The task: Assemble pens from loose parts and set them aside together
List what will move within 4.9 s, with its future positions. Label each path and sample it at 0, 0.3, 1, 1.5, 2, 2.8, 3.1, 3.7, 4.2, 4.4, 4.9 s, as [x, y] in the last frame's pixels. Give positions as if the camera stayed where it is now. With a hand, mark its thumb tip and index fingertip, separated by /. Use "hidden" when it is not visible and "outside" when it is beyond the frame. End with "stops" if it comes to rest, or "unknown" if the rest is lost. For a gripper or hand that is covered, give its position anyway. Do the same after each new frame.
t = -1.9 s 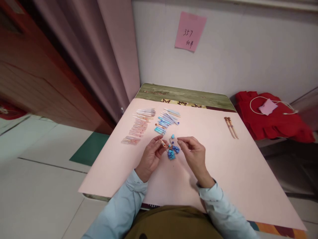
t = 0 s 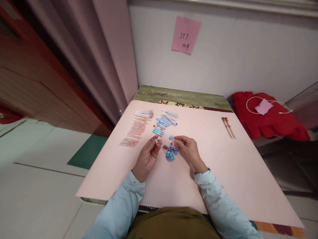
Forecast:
peach pen upper barrel with brown end: [158, 142] [157, 142] [159, 143] [160, 143] [154, 141] [145, 139] [146, 139] [149, 140] [168, 131] [172, 128] [174, 130]
small white pen plunger: [174, 141] [173, 141] [165, 144] [162, 146] hidden hidden hidden hidden hidden hidden hidden
peach pen lower barrel: hidden hidden hidden hidden [154, 157] [154, 157] [157, 144] [167, 146] [182, 142] [185, 140] [184, 140]
left hand: [155, 141]/[155, 136] [155, 141]/[155, 136] [157, 141]/[157, 136] [159, 142]/[157, 136] [151, 139]/[152, 135] [143, 138]/[143, 135] [143, 138]/[144, 136] [146, 139]/[146, 136] [165, 130]/[166, 129] [169, 127]/[170, 127] [174, 127]/[172, 127]
right hand: [175, 141]/[174, 139] [177, 142]/[175, 141] [168, 147]/[168, 146] [166, 149]/[166, 150] [176, 142]/[178, 145] [160, 151]/[163, 150] [156, 151]/[159, 147] [169, 156]/[169, 154] [187, 151]/[183, 151] [189, 148]/[185, 148] [188, 146]/[185, 148]

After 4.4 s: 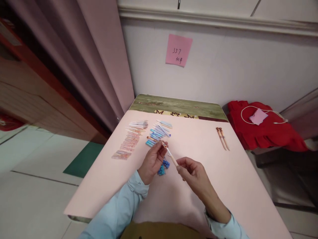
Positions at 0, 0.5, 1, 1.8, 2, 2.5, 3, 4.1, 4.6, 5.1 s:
peach pen lower barrel: [173, 159] [173, 158] [173, 156] [172, 154] [174, 153] [173, 152] [175, 152] [177, 155] [176, 156] [174, 154]
left hand: [161, 142]/[162, 142] [165, 143]/[164, 142] [165, 142]/[164, 142] [168, 144]/[165, 145] [167, 143]/[165, 144] [164, 142]/[162, 143] [168, 144]/[165, 145] [170, 146]/[166, 146] stops
right hand: [177, 167]/[174, 166] [177, 164]/[175, 165] [178, 163]/[173, 163] [177, 162]/[174, 160] [180, 158]/[179, 156] [181, 159]/[177, 151] [180, 157]/[178, 154] [176, 158]/[179, 159] [175, 157]/[177, 158] [178, 155]/[176, 164]

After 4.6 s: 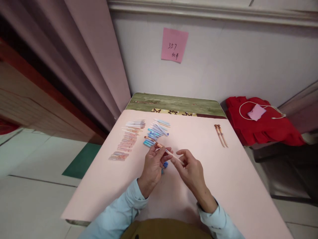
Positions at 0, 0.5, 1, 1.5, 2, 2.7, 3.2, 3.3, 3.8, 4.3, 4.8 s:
peach pen upper barrel with brown end: [160, 145] [161, 145] [163, 143] [165, 143] [165, 146] [148, 162] [144, 151] [148, 154] [154, 156] [160, 160] [161, 161]
peach pen lower barrel: [174, 156] [172, 154] [173, 156] [172, 158] [172, 167] [154, 177] hidden hidden hidden hidden hidden
brown bear pen topper: hidden hidden hidden hidden hidden [155, 162] [159, 157] [160, 155] [165, 150] [167, 153] [167, 157]
left hand: [167, 146]/[163, 147] [167, 146]/[164, 147] [171, 149]/[170, 151] [170, 148]/[171, 151] [170, 151]/[172, 156] [156, 169]/[158, 175] [145, 157]/[148, 154] [148, 159]/[152, 157] [154, 164]/[155, 156] [158, 166]/[160, 159] [159, 168]/[161, 160]
right hand: [173, 158]/[175, 158] [176, 155]/[174, 164] [173, 160]/[172, 161] [169, 162]/[171, 162] [173, 160]/[167, 171] [153, 180]/[150, 188] [156, 159]/[159, 159] [154, 160]/[158, 161] [166, 148]/[165, 147] [173, 151]/[171, 149] [172, 154]/[170, 152]

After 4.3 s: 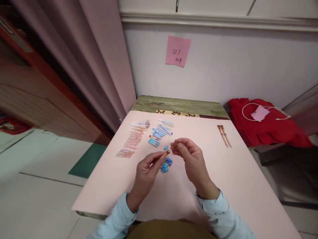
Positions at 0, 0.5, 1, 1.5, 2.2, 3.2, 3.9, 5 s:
peach pen upper barrel with brown end: [165, 154] [167, 155] [168, 157] [169, 161] [170, 151] [169, 152] [210, 134] [191, 143]
peach pen lower barrel: hidden hidden hidden hidden hidden [173, 173] [212, 148] [192, 159]
brown bear pen topper: [173, 145] [173, 148] [175, 151] [176, 156] [172, 144] [169, 145] [212, 126] [192, 135]
left hand: [164, 159]/[166, 153] [164, 161]/[167, 154] [165, 164]/[169, 157] [164, 167]/[169, 159] [170, 159]/[172, 156] [174, 155]/[170, 144] [161, 156]/[156, 145] [151, 147]/[152, 138]
right hand: [178, 144]/[176, 143] [177, 147]/[176, 146] [179, 151]/[178, 148] [180, 157]/[180, 155] [186, 151]/[183, 146] [171, 179]/[174, 183] [211, 154]/[211, 157] [192, 166]/[188, 164]

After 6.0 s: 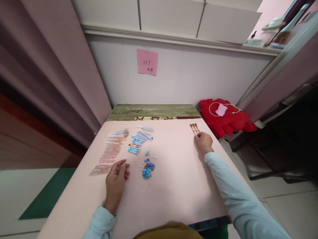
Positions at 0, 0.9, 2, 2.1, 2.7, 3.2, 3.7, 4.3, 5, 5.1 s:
peach pen lower barrel: hidden hidden [144, 131] [144, 131] [144, 131] [144, 132] [148, 136] [142, 151] [123, 146] [125, 146]
left hand: [126, 164]/[125, 161] [126, 165]/[126, 162] [123, 142]/[124, 141] [122, 141]/[123, 141] [122, 139]/[125, 139] [123, 139]/[126, 139] [126, 140]/[126, 138] [140, 146]/[142, 147] [123, 144]/[126, 144] [125, 145]/[128, 145]
right hand: [196, 137]/[197, 137] [208, 146]/[201, 151] [183, 146]/[182, 148] [170, 141]/[170, 142] [154, 133]/[154, 132] [152, 135]/[153, 135] [155, 138]/[156, 140] [152, 151]/[149, 156] [167, 142]/[166, 146] [165, 144]/[165, 147]

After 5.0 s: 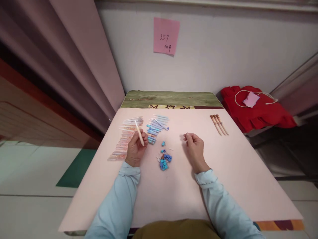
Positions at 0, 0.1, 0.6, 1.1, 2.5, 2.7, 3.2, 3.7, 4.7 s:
peach pen lower barrel: [140, 133] [142, 134] [150, 139] [147, 136] [164, 143] [164, 144] [167, 146] [137, 142] [146, 140]
small metal pen spring: [170, 149] [170, 149] [171, 149] [173, 143] [172, 144] hidden hidden hidden hidden
left hand: [139, 131]/[142, 132] [141, 132]/[144, 133] [150, 136]/[153, 137] [147, 133]/[149, 133] [162, 141]/[163, 140] [163, 142]/[163, 142] [166, 145]/[166, 143] [139, 134]/[143, 130] [142, 135]/[147, 133]
right hand: [187, 133]/[184, 137] [184, 135]/[183, 138] [172, 149]/[171, 149] [176, 143]/[175, 145] [174, 144]/[174, 145] [173, 145]/[172, 144] [173, 146]/[170, 147] [168, 141]/[167, 142] [184, 137]/[184, 137]

